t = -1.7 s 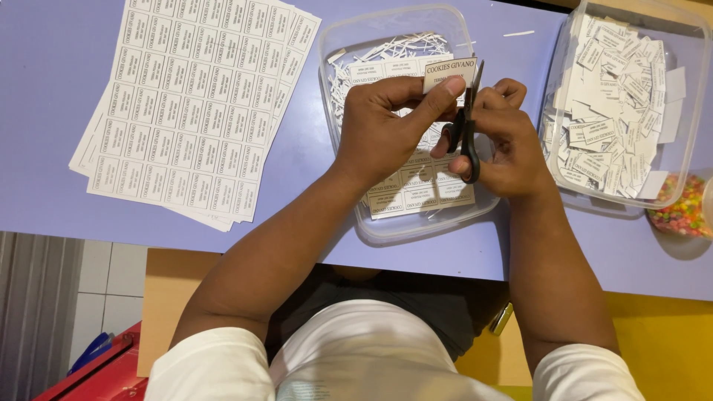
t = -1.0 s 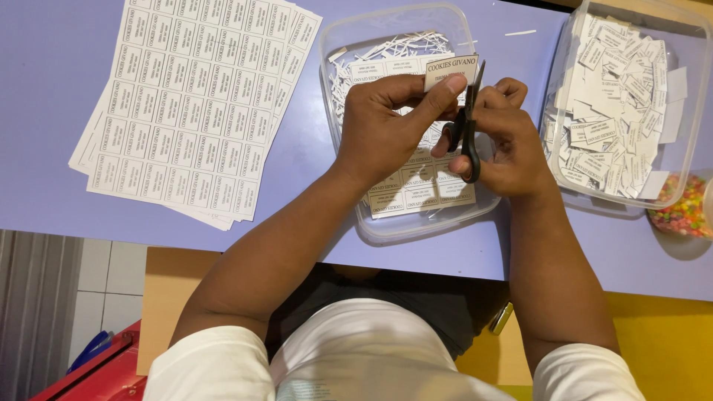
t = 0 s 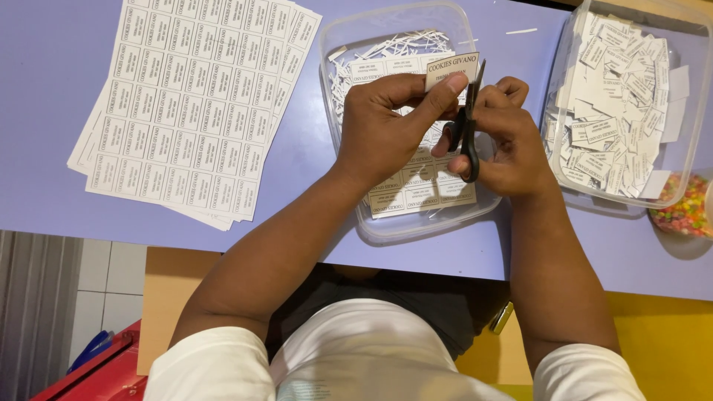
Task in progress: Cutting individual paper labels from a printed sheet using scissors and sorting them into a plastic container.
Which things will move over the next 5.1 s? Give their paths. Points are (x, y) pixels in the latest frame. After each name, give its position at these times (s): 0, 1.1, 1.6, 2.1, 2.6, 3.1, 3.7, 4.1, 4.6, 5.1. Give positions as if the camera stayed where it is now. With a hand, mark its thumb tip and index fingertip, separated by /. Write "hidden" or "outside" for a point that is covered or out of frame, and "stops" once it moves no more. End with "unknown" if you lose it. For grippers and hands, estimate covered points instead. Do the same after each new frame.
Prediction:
small printed paper label: (452, 70) (451, 70) (449, 69) (448, 69) (445, 70) (449, 81) (431, 79) (449, 74) (445, 74) (424, 68)
left hand: (458, 84)/(451, 116) (460, 83)/(453, 111) (459, 83)/(457, 104) (457, 81)/(458, 97) (455, 82)/(452, 90) (461, 89)/(423, 124) (447, 90)/(431, 97) (433, 80)/(437, 71) (439, 85)/(434, 79) (430, 77)/(429, 62)
right hand: (451, 167)/(440, 148) (450, 162)/(442, 153) (448, 162)/(444, 158) (445, 161)/(444, 149) (448, 161)/(444, 157) (447, 160)/(444, 154) (447, 160)/(442, 124) (451, 155)/(439, 111) (446, 159)/(441, 144) (440, 167)/(429, 130)

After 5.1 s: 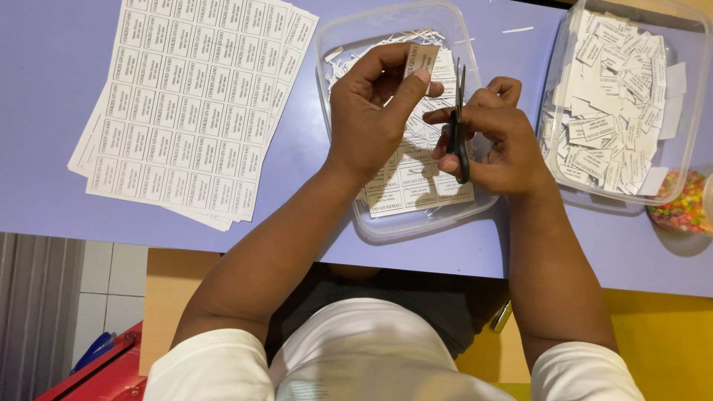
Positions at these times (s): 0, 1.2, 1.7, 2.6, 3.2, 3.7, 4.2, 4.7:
black-handled scissors: (458, 118) (457, 125) (456, 124) (456, 121) (458, 120) (460, 119) (460, 117) (469, 105)
small printed paper label: (420, 67) (440, 70) (441, 70) (438, 67) (443, 75) (444, 81) (446, 84) (447, 76)
left hand: (425, 76)/(425, 61) (443, 85)/(435, 63) (442, 83)/(434, 63) (440, 81)/(432, 62) (446, 87)/(439, 66) (449, 92)/(443, 76) (450, 95)/(446, 76) (441, 83)/(436, 74)
right hand: (437, 165)/(425, 129) (445, 171)/(435, 158) (443, 170)/(435, 156) (438, 167)/(427, 139) (439, 168)/(433, 141) (439, 166)/(448, 158) (438, 165)/(451, 159) (446, 148)/(438, 121)

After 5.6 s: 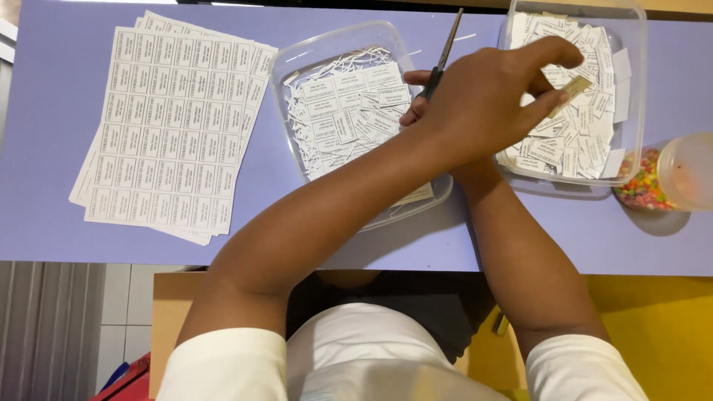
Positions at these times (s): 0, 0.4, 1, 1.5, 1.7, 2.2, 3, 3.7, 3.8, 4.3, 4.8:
black-handled scissors: (439, 69) (442, 60) (462, 55) (457, 57) (456, 57) (452, 55) (390, 71) (390, 81) stops
small printed paper label: hidden hidden hidden hidden hidden (365, 75) (368, 25) (364, 38) (367, 40) (372, 44) (370, 45)
left hand: (558, 95)/(573, 61) (618, 248)/(529, 231) (483, 350)/(422, 340) (373, 122)/(363, 78) (380, 99)/(366, 87) (361, 75)/(363, 70) (375, 40)/(375, 4) (373, 41)/(369, 30) (375, 43)/(371, 33) stops
right hand: (428, 92)/(423, 74) (418, 89)/(411, 72) (435, 79)/(429, 62) (430, 81)/(425, 62) (427, 83)/(423, 62) (421, 84)/(420, 62) (372, 102)/(366, 89) (373, 115)/(369, 110) (375, 119)/(372, 115) (378, 124)/(378, 122) (376, 125)/(375, 122)

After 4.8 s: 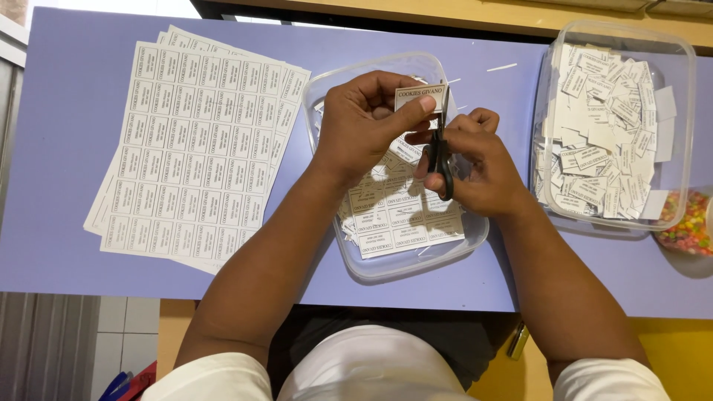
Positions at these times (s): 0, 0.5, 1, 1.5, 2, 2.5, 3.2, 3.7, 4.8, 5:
right hand: (425, 183)/(418, 173) (421, 181)/(416, 168) (431, 189)/(415, 173) (424, 190)/(413, 174) (423, 189)/(415, 175) (420, 187)/(418, 180) (419, 188)/(417, 177) (425, 184)/(420, 178) (422, 178)/(413, 145) (422, 176)/(414, 143)

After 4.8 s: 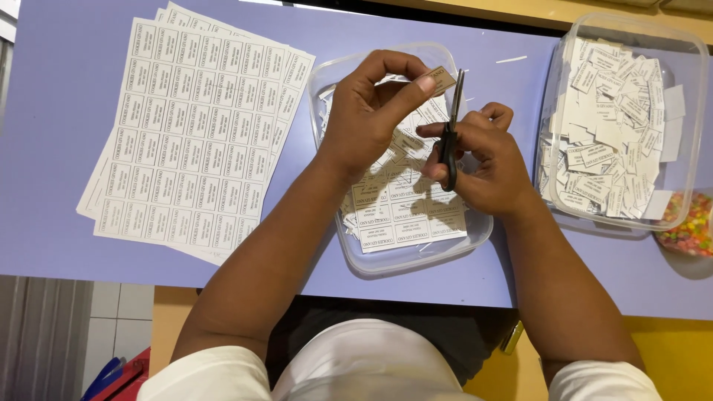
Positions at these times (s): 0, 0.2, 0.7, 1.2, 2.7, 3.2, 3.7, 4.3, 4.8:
small printed paper label: (436, 84) (434, 80) (430, 75) (439, 86) (446, 102) (445, 105) (444, 103) (437, 84) (440, 85)
left hand: (431, 86)/(423, 79) (430, 80)/(425, 74) (431, 88)/(414, 73) (439, 100)/(421, 79) (447, 117)/(432, 90) (448, 119)/(432, 91) (442, 104)/(429, 98) (438, 96)/(414, 94) (442, 101)/(439, 70)
right hand: (428, 170)/(419, 135) (428, 168)/(421, 134) (428, 181)/(416, 159) (431, 183)/(423, 169) (430, 179)/(431, 173) (429, 178)/(433, 173) (431, 178)/(424, 151) (437, 182)/(421, 141) (438, 182)/(425, 162)

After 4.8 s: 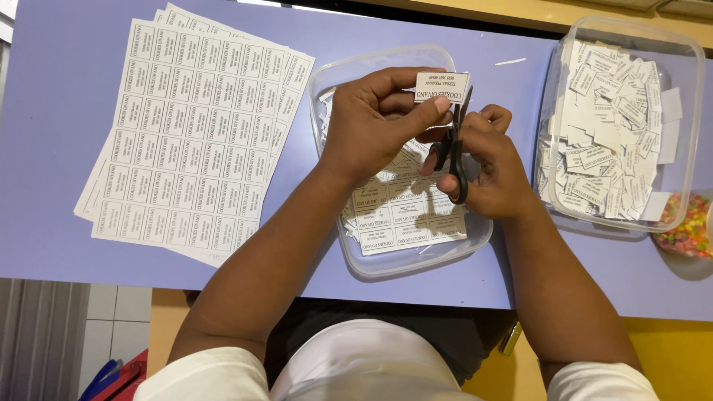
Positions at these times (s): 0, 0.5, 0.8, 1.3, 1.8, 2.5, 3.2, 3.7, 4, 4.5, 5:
small printed paper label: (441, 88) (443, 91) (444, 91) (443, 91) (441, 92) (442, 96) (438, 67) (443, 81) stops
left hand: (443, 104)/(440, 72) (446, 106)/(445, 71) (447, 108)/(443, 73) (445, 107)/(443, 75) (445, 108)/(443, 77) (447, 111)/(446, 82) (431, 87)/(432, 75) (440, 95)/(438, 105) (439, 92)/(441, 101) (443, 97)/(441, 105) (443, 96)/(440, 107)
right hand: (438, 185)/(426, 164) (436, 183)/(425, 161) (437, 184)/(425, 149) (436, 179)/(430, 171) (434, 180)/(428, 167) (431, 178)/(427, 157) (429, 177)/(424, 146) (428, 185)/(427, 176) (429, 187)/(423, 170) (427, 186)/(427, 174) (426, 184)/(424, 165)

